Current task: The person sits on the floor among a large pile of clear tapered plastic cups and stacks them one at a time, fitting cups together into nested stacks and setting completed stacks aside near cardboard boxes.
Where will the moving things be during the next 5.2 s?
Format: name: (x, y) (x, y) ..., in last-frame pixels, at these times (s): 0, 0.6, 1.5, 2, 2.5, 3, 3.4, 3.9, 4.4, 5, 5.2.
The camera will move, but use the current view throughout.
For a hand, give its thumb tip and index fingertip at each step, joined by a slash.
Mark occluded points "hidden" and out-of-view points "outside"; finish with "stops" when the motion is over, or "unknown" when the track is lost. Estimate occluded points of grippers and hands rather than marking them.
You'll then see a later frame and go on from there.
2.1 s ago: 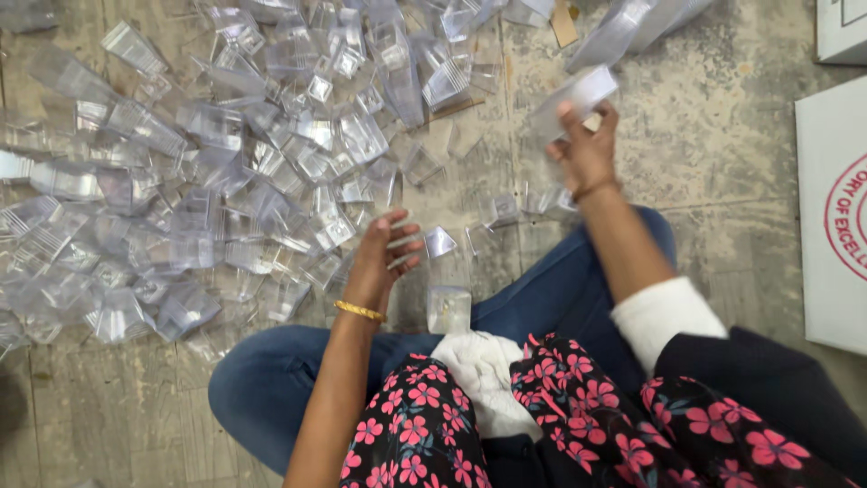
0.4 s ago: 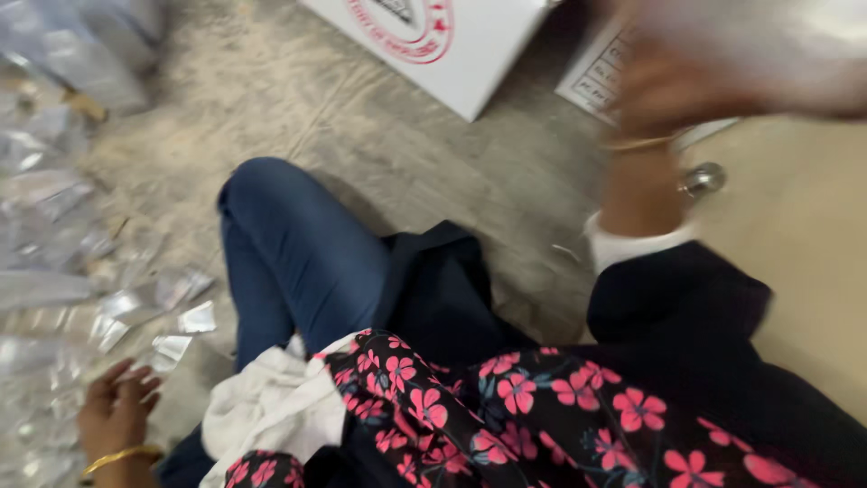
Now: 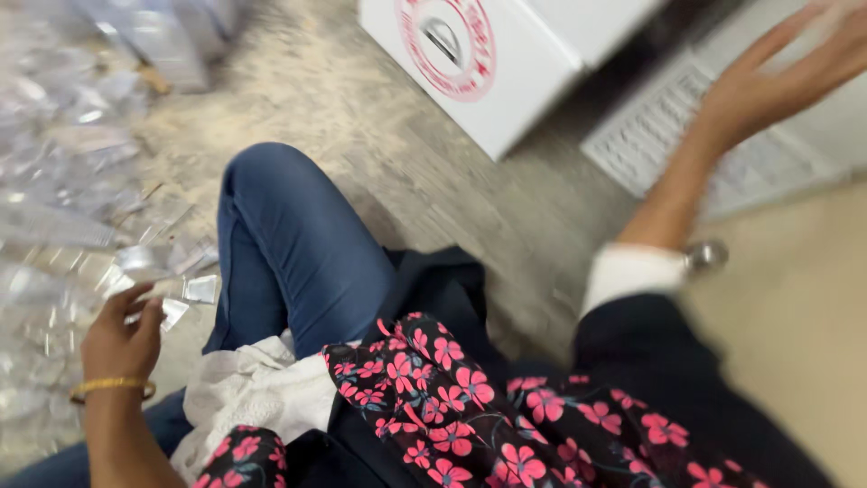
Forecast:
clear tapered plastic cup: hidden hidden hidden hidden hidden hidden (136, 184) (117, 233) (122, 265) (140, 279) (143, 283)
left hand: (159, 300)/(148, 286) (201, 232)/(172, 217) (72, 279)/(58, 265) (41, 266)/(17, 247) (40, 254)/(20, 239) (37, 270)/(21, 262) (57, 270)/(43, 261) (122, 260)/(80, 239) (122, 299)/(72, 262) (145, 306)/(87, 267) (160, 303)/(109, 262)
right hand: (725, 37)/(770, 19) (250, 232)/(232, 197) (62, 127)/(35, 92) (4, 44)/(22, 21) outside/(4, 117) (147, 200)/(104, 180) (143, 201)/(111, 168) (138, 250)/(120, 217) (178, 251)/(154, 211) (197, 281)/(152, 236) (196, 283)/(151, 238)

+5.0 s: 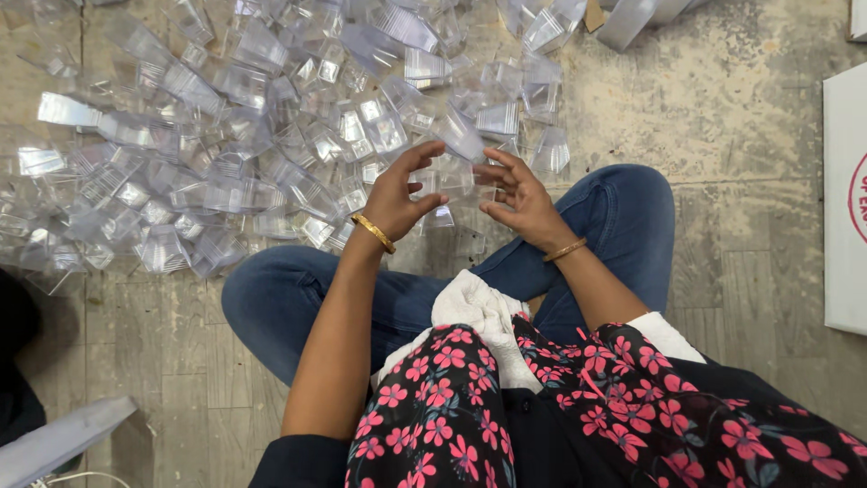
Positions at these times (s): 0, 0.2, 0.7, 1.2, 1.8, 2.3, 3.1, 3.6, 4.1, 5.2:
clear tapered plastic cup: (457, 179) (455, 182) (450, 206) hidden hidden hidden hidden hidden hidden hidden
left hand: (447, 203)/(441, 145) (455, 208)/(453, 152) (447, 232)/(439, 191) (432, 265)/(426, 235) (441, 268)/(436, 236) (388, 254)/(377, 236) (382, 198)/(364, 177) (382, 183)/(379, 144) (117, 460)/outside (448, 185)/(452, 155)
right hand: (485, 209)/(488, 151) (482, 210)/(485, 151) (470, 225)/(470, 175) (465, 240)/(460, 204) (470, 227)/(467, 189) (470, 227)/(468, 188) (469, 221)/(466, 184) (458, 207)/(452, 171) (477, 200)/(482, 166) (505, 169)/(485, 171)

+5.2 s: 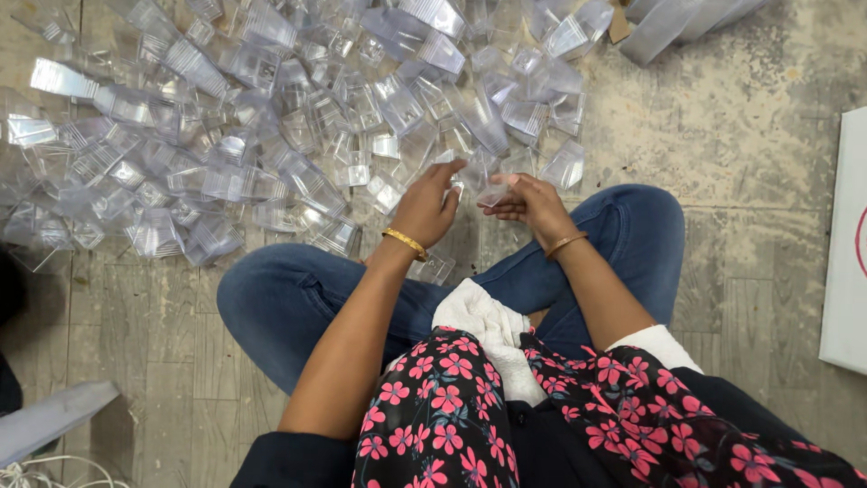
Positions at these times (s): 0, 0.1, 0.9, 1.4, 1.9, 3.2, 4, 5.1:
nested stack of clear plastic cups: hidden hidden hidden hidden (483, 192) (430, 155) (409, 145) (454, 164)
clear tapered plastic cup: (565, 165) (565, 165) (565, 165) (541, 166) hidden hidden hidden hidden
left hand: (457, 190)/(463, 159) (465, 199)/(468, 163) (465, 186)/(449, 136) (480, 195)/(474, 158) (476, 198)/(489, 163) (417, 120)/(410, 121) (393, 113)/(385, 118) (445, 151)/(426, 163)
right hand: (515, 177)/(494, 177) (517, 177)/(493, 184) (552, 159)/(552, 144) (559, 157)/(553, 150) (530, 156)/(522, 149) (485, 186)/(481, 161) (469, 182)/(465, 174) (515, 132)/(524, 87)

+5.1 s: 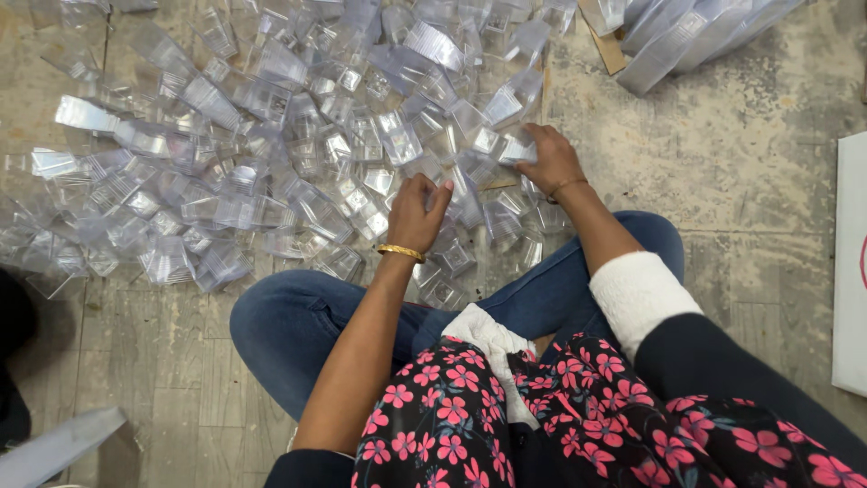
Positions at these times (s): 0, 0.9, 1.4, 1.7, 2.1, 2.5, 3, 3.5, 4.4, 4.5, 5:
nested stack of clear plastic cups: (458, 197) (470, 228) (459, 200) (453, 191) (456, 195) (464, 198) (433, 192) (380, 201) (445, 199) stops
short stack of clear plastic cups: (516, 148) (500, 209) hidden hidden hidden hidden hidden hidden hidden hidden hidden
clear tapered plastic cup: hidden hidden hidden hidden hidden hidden hidden hidden hidden (481, 159) (510, 175)
left hand: (450, 186)/(432, 196) (475, 219)/(483, 215) (463, 214)/(447, 194) (454, 197)/(438, 163) (450, 192)/(440, 175) (460, 201)/(455, 182) (436, 174)/(421, 155) (371, 166)/(364, 142) (444, 193)/(448, 166) (437, 185)/(443, 161) (445, 192)/(446, 165)
right hand: (516, 164)/(524, 122) (490, 231)/(499, 186) (541, 176)/(550, 178) (550, 171)/(539, 184) (509, 212)/(509, 195) (503, 215)/(505, 198) (509, 225)/(507, 218) (436, 287)/(438, 270) (487, 205)/(473, 158) (483, 189)/(474, 158) (515, 175)/(516, 165)

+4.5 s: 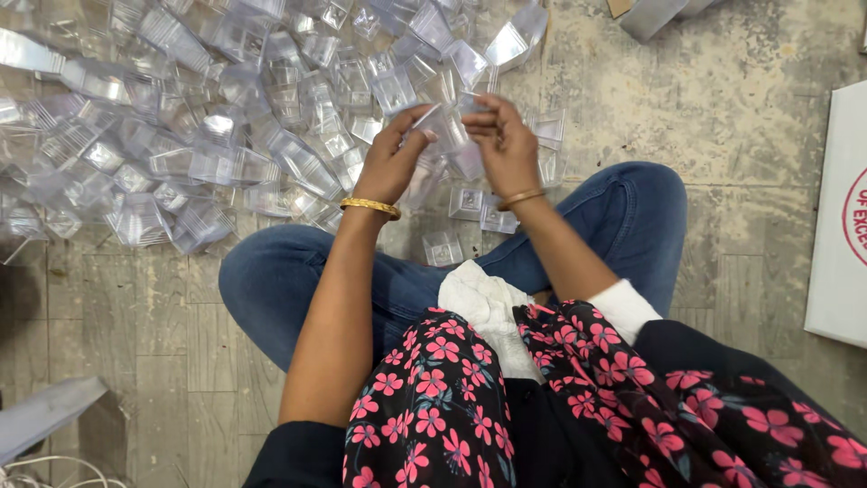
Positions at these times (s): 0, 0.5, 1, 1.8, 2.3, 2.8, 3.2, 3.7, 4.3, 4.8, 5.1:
nested stack of clear plastic cups: (436, 149) (441, 154) (455, 185) (446, 167) (459, 210) (435, 182) (436, 182) (454, 203) (439, 192) (446, 180) (442, 176)
clear tapered plastic cup: (474, 111) (503, 129) (493, 163) hidden hidden hidden hidden hidden hidden hidden hidden
clear tapered plastic cup: hidden hidden hidden (541, 121) (541, 121) (529, 142) (526, 145) (479, 170) hidden hidden hidden
clear tapered plastic cup: hidden hidden hidden hidden hidden hidden hidden hidden (486, 114) (465, 135) hidden
left hand: (430, 137)/(435, 112) (438, 146)/(438, 117) (471, 168)/(467, 123) (447, 143)/(437, 139) (473, 173)/(477, 169) (429, 128)/(435, 143) (436, 132)/(432, 144) (466, 169)/(465, 154) (443, 146)/(444, 134) (446, 138)/(453, 122) (415, 120)/(448, 117)
right hand: (476, 144)/(467, 110) (508, 129)/(509, 118) (501, 154)/(492, 144) (512, 172)/(524, 135) (508, 167)/(500, 150) (531, 131)/(532, 120) (542, 128)/(538, 124) (472, 178)/(461, 172) (490, 97)/(486, 92) (494, 137)/(484, 125) (515, 156)/(497, 126)

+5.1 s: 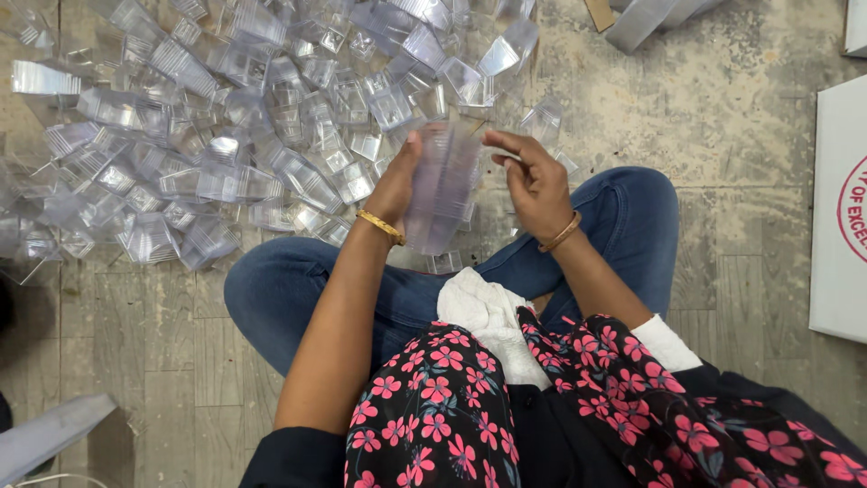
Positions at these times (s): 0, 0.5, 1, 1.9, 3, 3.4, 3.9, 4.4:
nested stack of clear plastic cups: (440, 187) (440, 191) (512, 152) (459, 196) (464, 200) (467, 206) (498, 184) (470, 189)
left hand: (413, 134)/(445, 131) (409, 141)/(446, 145) (408, 137)/(432, 146) (457, 172)/(419, 150) (463, 185)/(432, 136) (435, 164)/(446, 167) (413, 157)/(402, 142) (464, 178)/(460, 152)
right hand: (510, 164)/(492, 137) (460, 231)/(436, 165) (570, 150)/(493, 152) (474, 258)/(466, 169) (480, 225)/(477, 155) (485, 228)/(478, 156) (510, 196)/(520, 132) (504, 182)/(506, 158)

